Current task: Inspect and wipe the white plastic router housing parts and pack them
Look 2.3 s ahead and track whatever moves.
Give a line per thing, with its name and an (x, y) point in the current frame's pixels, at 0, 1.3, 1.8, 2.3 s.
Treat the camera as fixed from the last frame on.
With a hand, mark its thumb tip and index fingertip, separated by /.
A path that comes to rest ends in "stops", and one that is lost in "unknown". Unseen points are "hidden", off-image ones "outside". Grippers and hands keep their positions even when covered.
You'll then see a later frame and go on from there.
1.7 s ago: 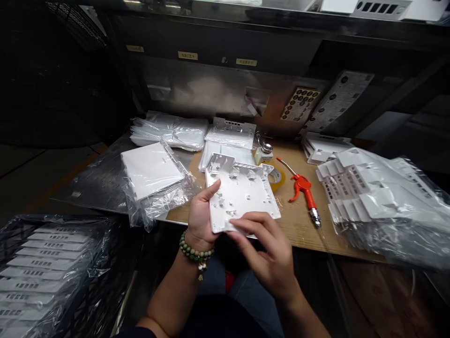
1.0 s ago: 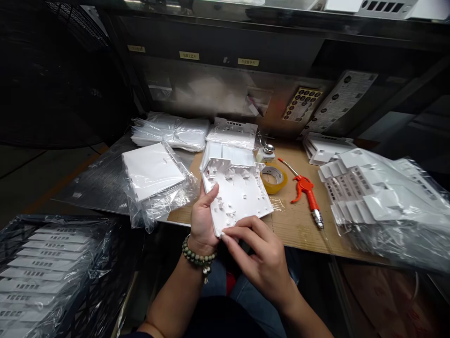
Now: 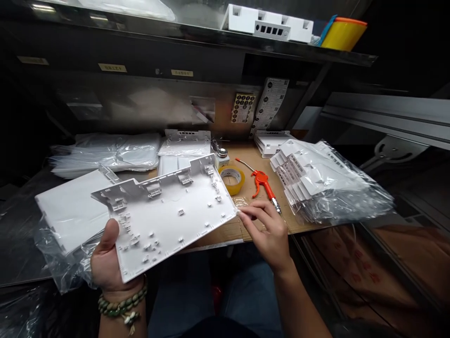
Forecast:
white plastic router housing: (171, 215) (203, 229) (186, 226) (175, 226)
small white wiping cloth: (238, 212) (212, 203) (192, 203) (171, 204)
left hand: (111, 221)/(127, 197) (202, 228)/(192, 200) (197, 242)/(188, 203) (183, 241)/(177, 203)
right hand: (242, 218)/(237, 213) (217, 206)/(218, 198) unknown

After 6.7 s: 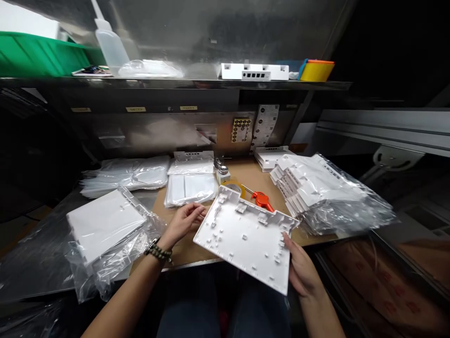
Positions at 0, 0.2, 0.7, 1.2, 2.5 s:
white plastic router housing: (246, 238) (267, 231) (270, 230) (267, 233) (219, 208)
left hand: (205, 208)/(204, 211) (200, 204)/(200, 198) (198, 198)/(188, 187) (200, 204)/(198, 197) (196, 198)/(196, 194)
right hand: (280, 233)/(270, 231) (304, 233)/(293, 228) (304, 233)/(293, 229) (297, 235)/(289, 231) (232, 224)/(232, 209)

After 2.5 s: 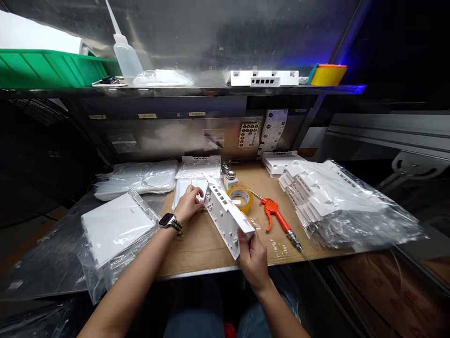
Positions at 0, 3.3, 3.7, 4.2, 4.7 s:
white plastic router housing: (226, 216) (131, 217) (121, 233) hidden hidden
stack of bagged white housings: (118, 235) (153, 220) (140, 236) (120, 237) outside
right hand: (241, 233)/(240, 217) (129, 208)/(145, 212) (132, 218)/(140, 225) (129, 258)/(143, 244) unknown

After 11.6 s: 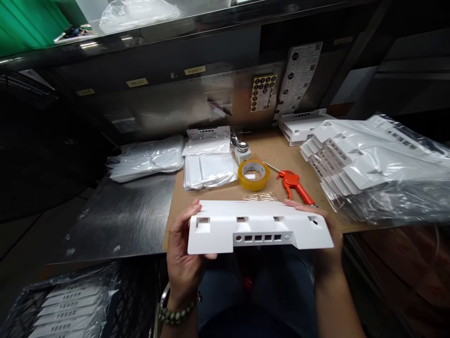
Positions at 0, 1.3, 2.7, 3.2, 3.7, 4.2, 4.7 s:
white plastic router housing: (259, 228) (230, 223) (238, 227) (247, 226) (192, 215) (157, 222) (179, 214)
small white wiping cloth: hidden hidden hidden hidden (266, 177) (242, 162) (240, 145)
left hand: (217, 252)/(194, 211) (153, 239)/(190, 213) (194, 238)/(199, 235) (195, 242)/(204, 239) (158, 240)/(154, 234) (134, 248)/(128, 245) (160, 246)/(153, 242)
right hand: (300, 222)/(298, 211) (299, 228)/(286, 215) (297, 225)/(298, 205) (295, 226)/(297, 211) (268, 180)/(263, 178) (245, 163)/(241, 162) (244, 144)/(242, 147)

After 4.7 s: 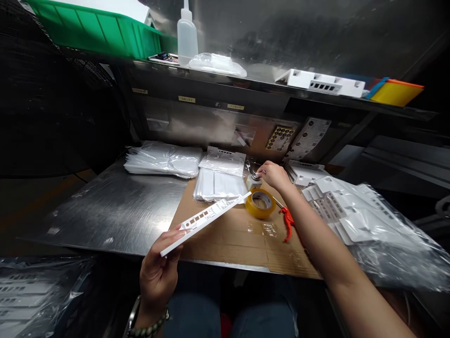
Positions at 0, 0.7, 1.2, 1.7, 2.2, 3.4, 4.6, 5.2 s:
white plastic router housing: (205, 220) (220, 218) (223, 220) (228, 218) (226, 220) (225, 215) (227, 217) (212, 222)
small white wiping cloth: (256, 174) (224, 234) (247, 215) (229, 232) (236, 223) (276, 219) (231, 247) (270, 232)
left hand: (180, 246)/(181, 239) (206, 250)/(215, 243) (208, 249)/(215, 246) (208, 249)/(214, 244) (209, 247)/(213, 245) (192, 201)/(209, 191) (198, 204)/(218, 200) (173, 215)/(190, 196)
right hand: (260, 174)/(257, 176) (230, 238)/(226, 234) (247, 222)/(244, 223) (236, 234)/(232, 233) (246, 220)/(240, 221) (276, 225)/(278, 217) (238, 250)/(234, 247) (275, 235)/(274, 229)

